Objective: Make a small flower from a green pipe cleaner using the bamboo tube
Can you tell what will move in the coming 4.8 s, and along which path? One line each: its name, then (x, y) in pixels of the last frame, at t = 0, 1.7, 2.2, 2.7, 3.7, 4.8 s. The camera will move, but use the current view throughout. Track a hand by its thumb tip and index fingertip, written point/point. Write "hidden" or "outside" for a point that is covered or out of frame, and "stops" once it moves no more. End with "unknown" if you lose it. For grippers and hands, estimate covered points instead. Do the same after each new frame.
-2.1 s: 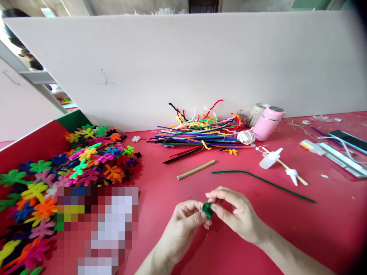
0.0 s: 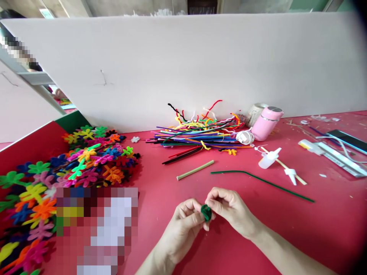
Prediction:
coiled dark green pipe cleaner: (206, 212) (203, 208) (201, 206) (201, 209) (205, 216) (197, 202)
right hand: (208, 200)/(210, 209) (215, 204)/(205, 205) (215, 203)/(208, 205) (208, 207)/(205, 210) (209, 209)/(204, 213) (202, 210)/(205, 217)

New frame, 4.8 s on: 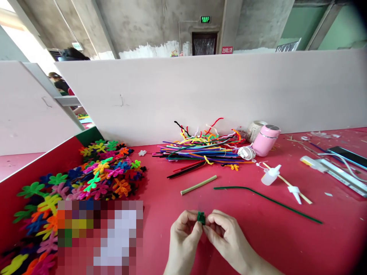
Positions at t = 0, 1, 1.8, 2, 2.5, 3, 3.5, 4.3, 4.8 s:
coiled dark green pipe cleaner: (201, 218) (203, 221) (206, 225) (207, 226) (206, 227) (208, 228) (209, 234) (209, 229) (208, 224)
left hand: (204, 221)/(203, 224) (199, 224)/(205, 222) (209, 225)/(208, 222) (208, 226)/(210, 225) (208, 226)/(211, 224) (210, 232)/(209, 226) (211, 236)/(208, 229) (211, 230)/(214, 231) (209, 227)/(211, 225)
right hand: (206, 227)/(210, 235) (211, 237)/(220, 240) (214, 218)/(213, 222) (215, 221)/(211, 223) (214, 222)/(212, 227) (218, 229)/(216, 233) (220, 237)/(216, 237) (219, 228)/(218, 234) (218, 222)/(218, 228)

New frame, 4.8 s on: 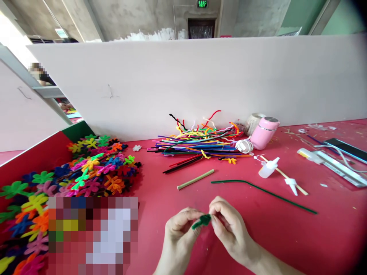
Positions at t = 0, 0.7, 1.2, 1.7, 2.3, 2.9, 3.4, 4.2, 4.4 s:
coiled dark green pipe cleaner: (204, 220) (203, 219) (204, 224) (204, 224) (205, 222) (206, 228) (207, 227) (206, 222) (211, 220)
left hand: (205, 223)/(207, 221) (206, 222)/(206, 219) (205, 226)/(209, 225) (199, 223)/(208, 220) (203, 222)/(210, 219) (207, 227)/(213, 226) (210, 223)/(212, 229) (209, 224)/(209, 223) (214, 224)/(213, 218)
right hand: (214, 217)/(215, 224) (213, 220)/(212, 221) (214, 219)/(214, 228) (209, 219)/(209, 226) (211, 215)/(213, 222) (214, 231)/(215, 232) (212, 222)/(218, 230) (210, 218)/(213, 223) (216, 217)/(219, 222)

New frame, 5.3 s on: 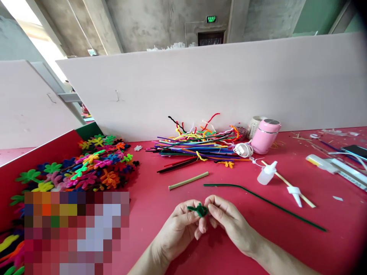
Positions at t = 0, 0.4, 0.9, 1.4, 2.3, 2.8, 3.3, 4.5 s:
coiled dark green pipe cleaner: (201, 210) (202, 213) (202, 214) (202, 212) (203, 214) (203, 216) (203, 213) (204, 219)
left hand: (202, 212)/(204, 211) (204, 214)/(208, 218) (203, 219)/(206, 219) (204, 215)/(205, 215) (205, 214)/(206, 214) (205, 215)/(205, 216) (197, 218)/(203, 215) (199, 224)/(209, 223)
right hand: (210, 204)/(209, 216) (211, 213)/(211, 218) (211, 213)/(210, 217) (208, 217)/(210, 221) (211, 214)/(206, 206) (209, 214)/(205, 210) (209, 230)/(208, 225) (209, 221)/(207, 221)

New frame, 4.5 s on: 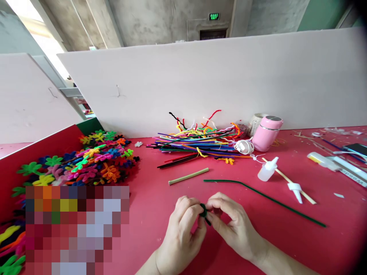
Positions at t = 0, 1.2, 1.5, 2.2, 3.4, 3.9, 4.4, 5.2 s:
left hand: (199, 217)/(208, 215) (207, 216)/(207, 219) (207, 216)/(203, 216) (207, 211)/(203, 215) (207, 214)/(203, 215) (201, 219)/(210, 224) (207, 209)/(202, 212) (198, 212)/(204, 218)
right hand: (209, 214)/(207, 214) (210, 203)/(211, 212) (208, 203)/(212, 215) (211, 210)/(212, 218) (208, 211)/(211, 216) (207, 205)/(216, 216) (209, 206)/(206, 204) (207, 205)/(214, 216)

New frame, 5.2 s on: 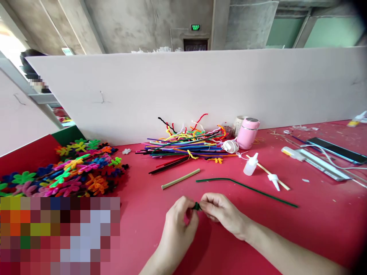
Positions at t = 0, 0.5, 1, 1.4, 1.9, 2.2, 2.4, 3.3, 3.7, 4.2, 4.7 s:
left hand: (193, 212)/(198, 216) (202, 210)/(197, 215) (199, 211)/(198, 216) (194, 213)/(199, 216) (199, 210)/(196, 214) (195, 217)/(202, 223) (192, 211)/(196, 215) (201, 213)/(196, 216) (193, 215)/(201, 221) (196, 210)/(196, 213) (198, 212)/(194, 212)
right hand: (201, 203)/(207, 213) (201, 206)/(202, 213) (202, 203)/(207, 212) (201, 203)/(203, 210) (204, 206)/(206, 214) (199, 204)/(209, 215) (200, 201)/(206, 213) (201, 205)/(202, 213) (200, 205)/(204, 214) (201, 203)/(201, 208) (205, 207)/(195, 204)

